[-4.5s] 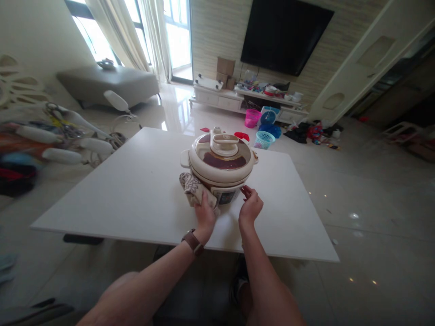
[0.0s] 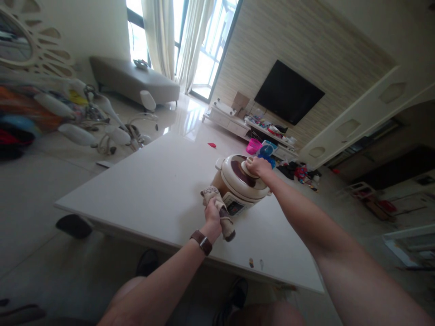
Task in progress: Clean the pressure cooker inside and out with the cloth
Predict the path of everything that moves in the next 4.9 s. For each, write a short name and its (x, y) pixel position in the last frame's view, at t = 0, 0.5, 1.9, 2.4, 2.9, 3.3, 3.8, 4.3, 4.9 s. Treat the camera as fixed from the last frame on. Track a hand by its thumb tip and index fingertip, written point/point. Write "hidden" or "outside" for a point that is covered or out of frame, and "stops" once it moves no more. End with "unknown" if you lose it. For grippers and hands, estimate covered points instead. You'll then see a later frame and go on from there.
round pressure cooker lid: (245, 175) (235, 169) hidden hidden (254, 234) (255, 232) (251, 231) (236, 226) (229, 225)
beige patterned cloth: (218, 209) (213, 205) (219, 195) (218, 195) (229, 205) (238, 209) (236, 201) (233, 206) (228, 213)
left hand: (215, 198)/(219, 199) (209, 194)/(212, 193) (220, 196)/(219, 193) (219, 196)/(217, 192) (230, 207)/(229, 205) (236, 199)/(237, 199) (233, 189)/(236, 188) unknown
right hand: (244, 162)/(253, 163) (235, 154)/(244, 156) unknown

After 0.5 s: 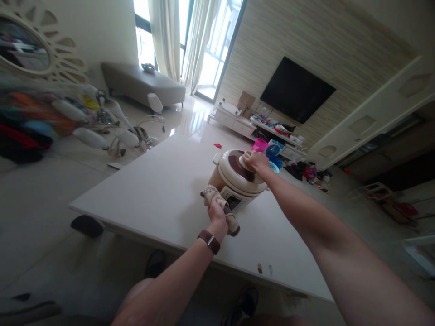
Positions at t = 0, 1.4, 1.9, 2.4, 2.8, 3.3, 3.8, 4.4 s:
round pressure cooker lid: (243, 170) hidden hidden (263, 237) (263, 235) (259, 235) (244, 229) (237, 227)
beige patterned cloth: (220, 207) (226, 198) (226, 197) (237, 208) (246, 212) (244, 203) (240, 209) (235, 215)
left hand: (216, 196)/(219, 195) (228, 198)/(227, 196) (226, 198)/(225, 194) (238, 210)/(237, 208) (244, 201)/(245, 202) (240, 191)/(244, 190) unknown

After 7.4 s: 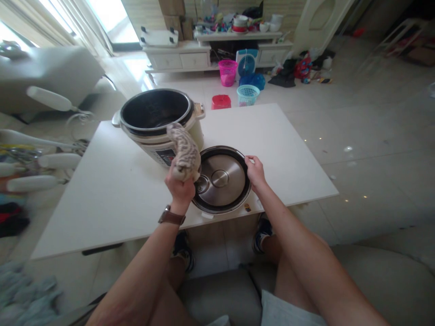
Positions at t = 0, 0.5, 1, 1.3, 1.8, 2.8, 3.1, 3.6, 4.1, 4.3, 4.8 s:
beige patterned cloth: (185, 152) (214, 170) (222, 179) (219, 183) (220, 182) (213, 170) (215, 172) (217, 175) (217, 175) (217, 175) (217, 185)
left hand: (190, 169)/(188, 159) (220, 186)/(225, 170) (228, 197)/(235, 186) (223, 200)/(229, 185) (221, 200)/(233, 188) (219, 183)/(222, 168) (221, 185)/(225, 170) (221, 193)/(228, 176) (221, 194)/(228, 177) (221, 193)/(228, 177) (217, 202)/(229, 190)

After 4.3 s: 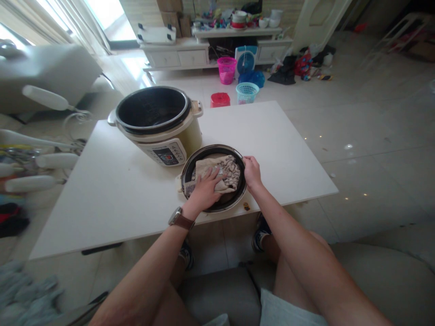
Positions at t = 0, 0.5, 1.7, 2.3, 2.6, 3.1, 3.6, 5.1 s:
beige patterned cloth: (215, 174) (216, 185) (216, 181) (215, 172) (212, 169) (213, 168) (216, 182) (201, 172)
left hand: (220, 192)/(227, 176) (216, 201)/(227, 189) (215, 199)/(229, 187) (215, 189)/(226, 172) (214, 185)/(221, 166) (217, 184)/(225, 168) (218, 199)/(229, 193) (204, 188)/(215, 172)

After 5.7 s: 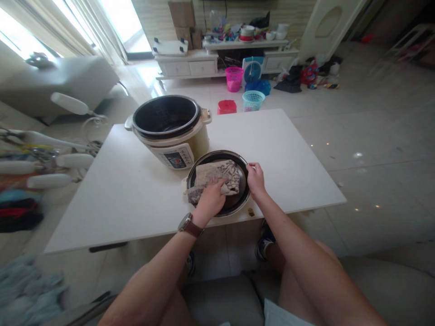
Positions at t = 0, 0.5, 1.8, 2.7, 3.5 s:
beige patterned cloth: (215, 178) (212, 174) (193, 153) (223, 177) hidden
left hand: (219, 195)/(228, 178) (221, 185)/(225, 169) (197, 167)/(194, 154) (227, 195)/(237, 183) unknown

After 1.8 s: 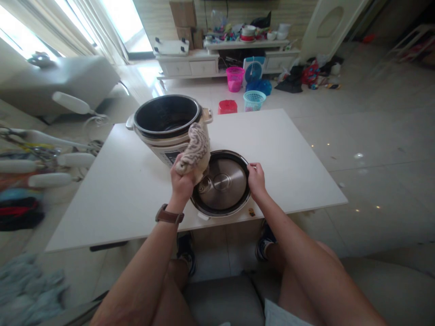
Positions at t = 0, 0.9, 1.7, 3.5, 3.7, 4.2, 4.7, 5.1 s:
round pressure cooker lid: (220, 184) (219, 183) (219, 184) (221, 186) (221, 186) (222, 182) (226, 182) (230, 181)
beige patterned cloth: (194, 152) (224, 177) hidden (232, 158) (248, 152) (267, 144) (261, 142) (226, 172)
left hand: (198, 167)/(195, 153) (227, 194)/(238, 183) unknown
right hand: (248, 165)/(248, 166) (249, 165)/(248, 167) (248, 164)/(248, 166) (237, 166)/(235, 163) (246, 160)/(249, 157) (258, 155)/(264, 152) (253, 164)/(253, 164) (233, 189)/(222, 172)

